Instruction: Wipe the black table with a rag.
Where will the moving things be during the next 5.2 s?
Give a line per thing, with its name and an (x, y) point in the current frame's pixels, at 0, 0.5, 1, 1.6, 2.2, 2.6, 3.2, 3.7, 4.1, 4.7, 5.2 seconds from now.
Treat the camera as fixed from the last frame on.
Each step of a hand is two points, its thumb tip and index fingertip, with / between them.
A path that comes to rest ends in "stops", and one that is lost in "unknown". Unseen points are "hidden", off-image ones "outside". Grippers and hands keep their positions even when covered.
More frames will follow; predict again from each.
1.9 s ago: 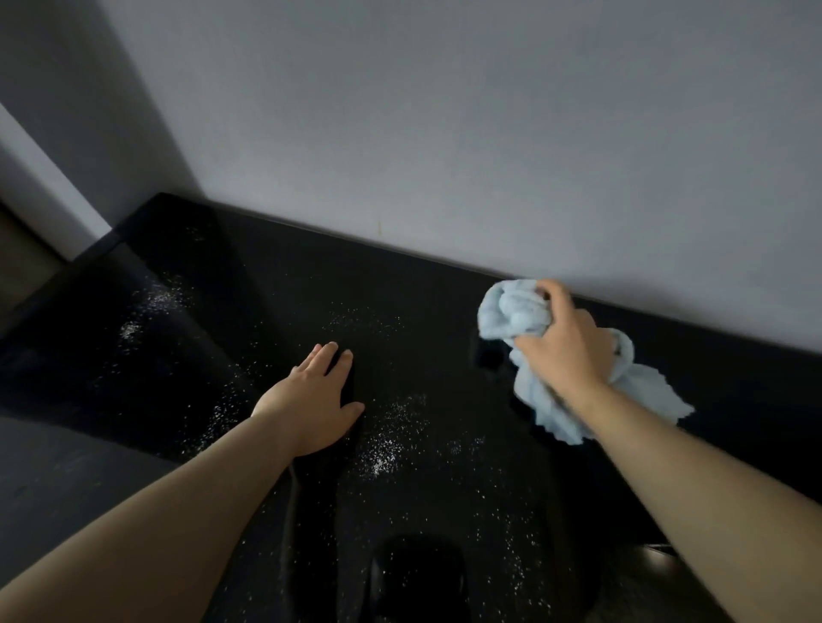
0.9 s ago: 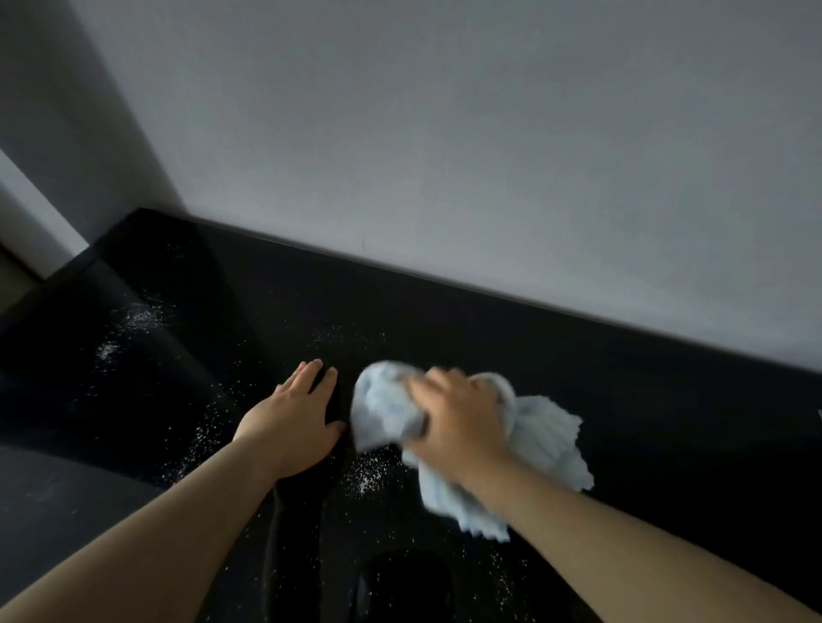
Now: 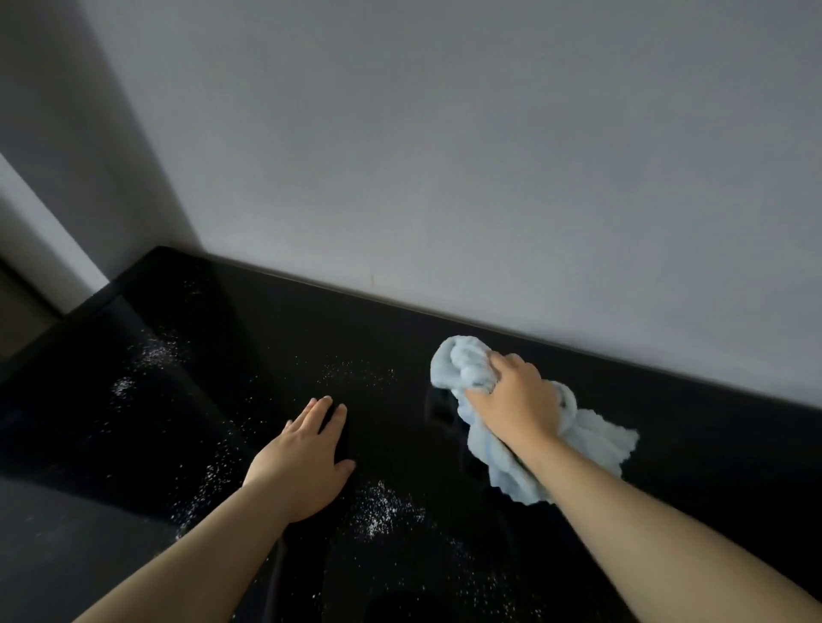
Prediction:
light blue rag: (503, 421) (491, 385) (473, 435) (517, 553) (623, 603) outside outside outside (619, 540) (454, 503) (458, 550)
left hand: (355, 447)/(342, 388) (345, 435)/(340, 391) (342, 439)/(338, 397) (346, 475)/(340, 433) (341, 549)/(327, 493) (347, 621)/(329, 548) (349, 621)/(328, 549) (340, 587)/(324, 521) (341, 542)/(319, 483) (309, 550)/(305, 483) (298, 553)/(306, 487)
right hand: (469, 385)/(471, 368) (468, 342)/(470, 328) (432, 404)/(422, 378) (469, 554)/(452, 513) (577, 524)/(587, 476) (628, 564)/(638, 517) outside/(618, 585) (513, 568)/(532, 494) (595, 484)/(623, 437) (390, 491)/(370, 449) (394, 555)/(366, 500)

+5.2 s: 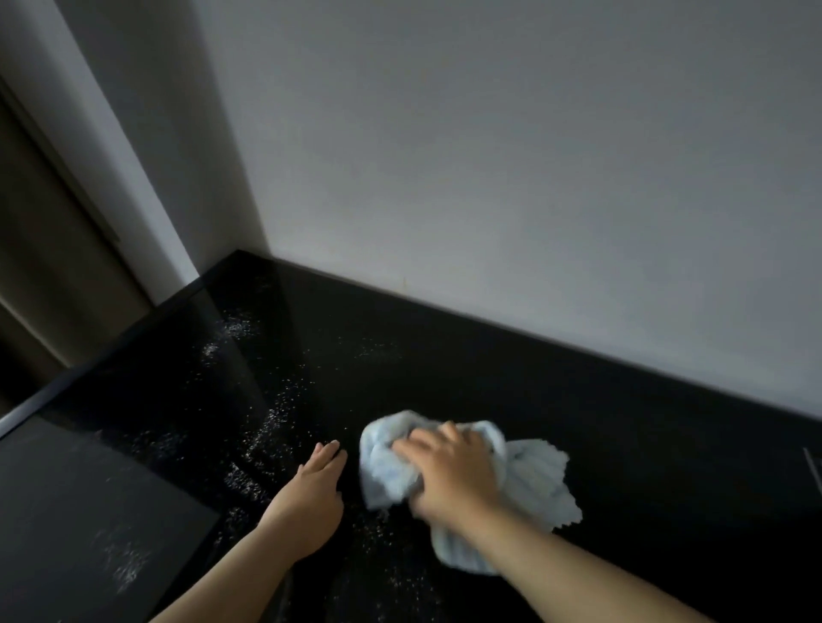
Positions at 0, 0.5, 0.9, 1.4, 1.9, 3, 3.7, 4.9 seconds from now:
light blue rag: (456, 486) (465, 574) (492, 607) outside outside outside outside outside
left hand: (333, 478)/(341, 434) (345, 521)/(349, 477) (346, 567)/(354, 512) (347, 582)/(353, 525) (354, 596)/(359, 538) outside outside outside
right hand: (405, 484)/(387, 442) (407, 574)/(396, 537) (432, 605)/(432, 547) outside/(423, 581) outside/(471, 575) outside outside outside

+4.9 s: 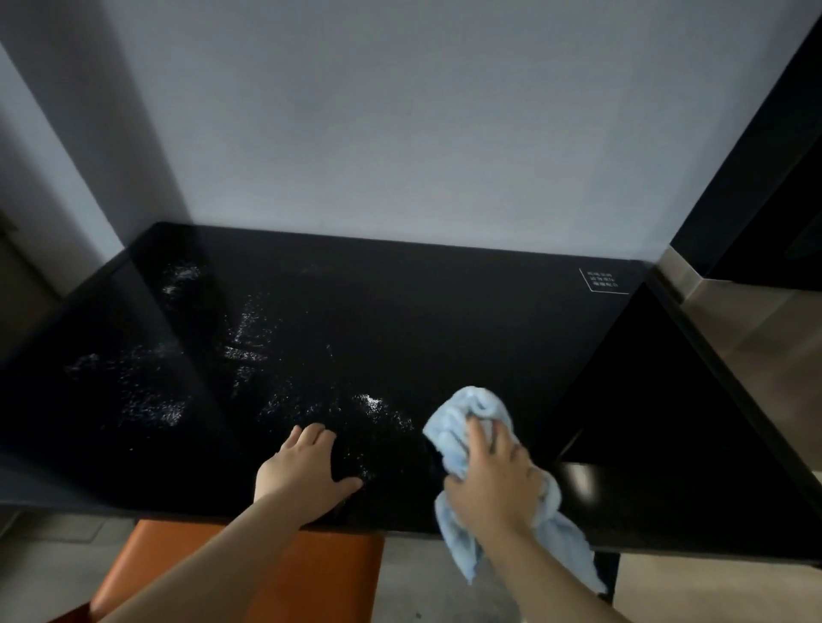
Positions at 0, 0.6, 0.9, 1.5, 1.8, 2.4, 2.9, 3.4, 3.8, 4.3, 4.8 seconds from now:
light blue rag: (482, 483) (402, 476) (455, 423) (370, 457) (422, 433) (406, 438) (413, 408) (381, 469) (377, 483) (324, 514) (285, 554)
left hand: (365, 471)/(337, 420) (291, 462)/(258, 413) (288, 465)/(257, 414) (274, 470)/(263, 408) (274, 469)/(260, 410) (276, 467)/(263, 406) (275, 468)/(263, 408) (276, 468)/(262, 409) (252, 461)/(257, 418) (227, 473)/(245, 435) (225, 474)/(244, 432)
right hand: (451, 464)/(471, 412) (374, 442)/(388, 391) (432, 385)/(456, 355) (332, 438)/(337, 395) (403, 396)/(416, 365) (386, 417)/(388, 375) (391, 395)/(397, 351) (350, 455)/(357, 405) (355, 463)/(370, 417) (306, 519)/(317, 464) (273, 555)/(275, 495)

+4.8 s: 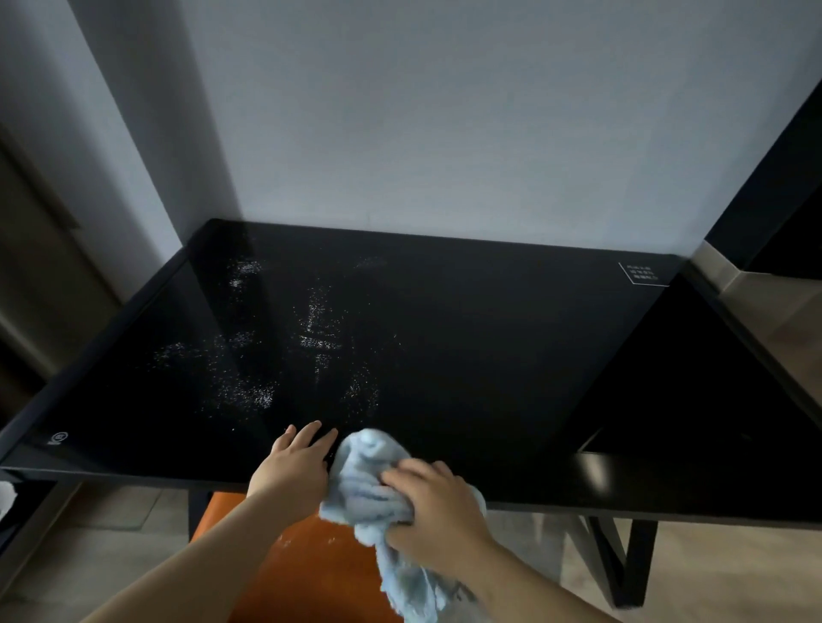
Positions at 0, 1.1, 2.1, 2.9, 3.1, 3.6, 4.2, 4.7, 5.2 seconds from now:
light blue rag: (396, 520) (384, 497) (312, 517) (178, 520) (138, 491) (26, 378) (61, 259) (125, 268) (182, 250)
left hand: (322, 451)/(332, 414) (302, 466)/(307, 423) (168, 485)/(201, 445) (96, 458)/(130, 420) (33, 436)/(71, 399) outside (25, 233)/(47, 209) (104, 229)/(127, 214) (144, 233)/(163, 228)
right hand: (389, 520)/(377, 469) (365, 503)/(368, 451) (309, 501)/(323, 457) (178, 504)/(200, 452) (142, 467)/(174, 423) (29, 349)/(60, 317) (63, 240)/(79, 226) (135, 248)/(165, 221) (187, 230)/(207, 207)

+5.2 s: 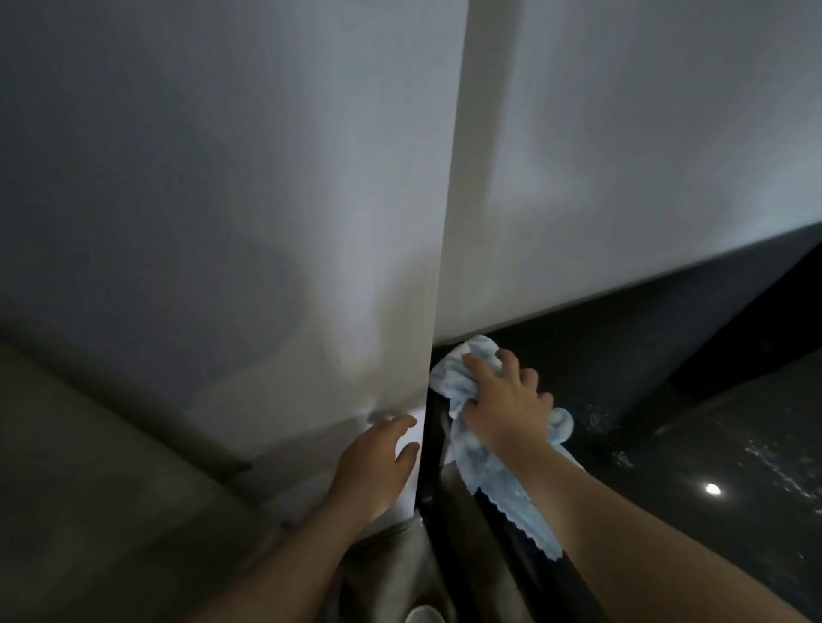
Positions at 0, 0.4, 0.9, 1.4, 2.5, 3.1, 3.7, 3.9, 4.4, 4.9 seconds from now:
light blue rag: (488, 437) (507, 446) (497, 404) (578, 421) (513, 417) (493, 454) (529, 423) (529, 475) (639, 489) (626, 436)
left hand: (414, 436)/(414, 407) (435, 427)/(438, 402) (460, 405)/(460, 376) (472, 409)/(464, 369) (455, 443)/(455, 404) (412, 416)/(436, 419) (411, 418)/(417, 420) (436, 411)/(442, 405) (499, 415)/(501, 391) (497, 375)/(493, 343)
right hand: (465, 397)/(467, 346) (470, 422)/(465, 375) (464, 379)/(467, 337) (565, 377)/(581, 350) (478, 401)/(474, 352) (458, 452)/(435, 410) (492, 397)/(483, 379) (492, 460)/(478, 419) (606, 467)/(623, 412) (608, 404)/(632, 363)

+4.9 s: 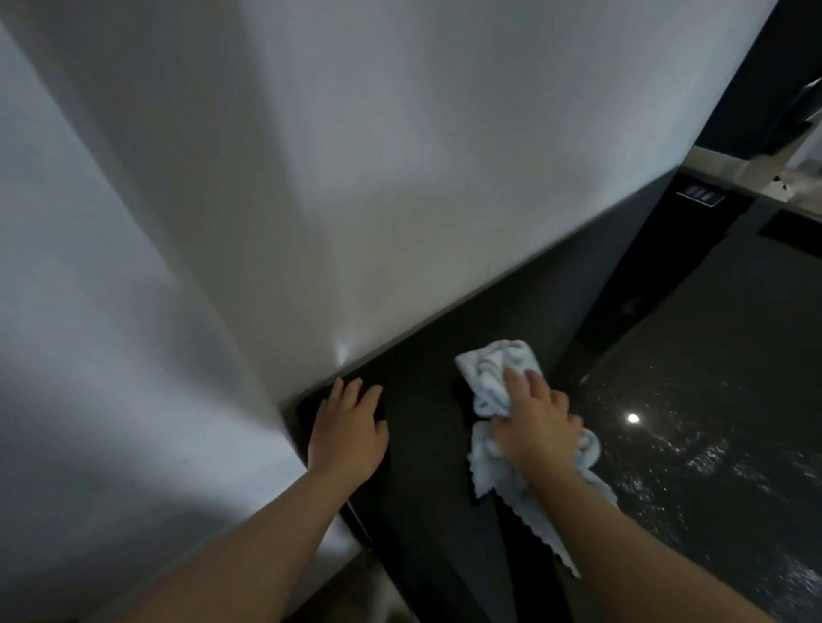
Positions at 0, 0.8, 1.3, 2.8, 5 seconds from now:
light blue rag: (519, 439) (484, 357) (593, 385) (548, 450) outside
left hand: (382, 410)/(375, 374) (461, 400)/(417, 346) (459, 401)/(416, 345) (404, 455)/(399, 411) outside
right hand: (497, 411)/(512, 362) (467, 335)/(480, 298) (581, 352)/(610, 328) (523, 423)/(529, 373) outside

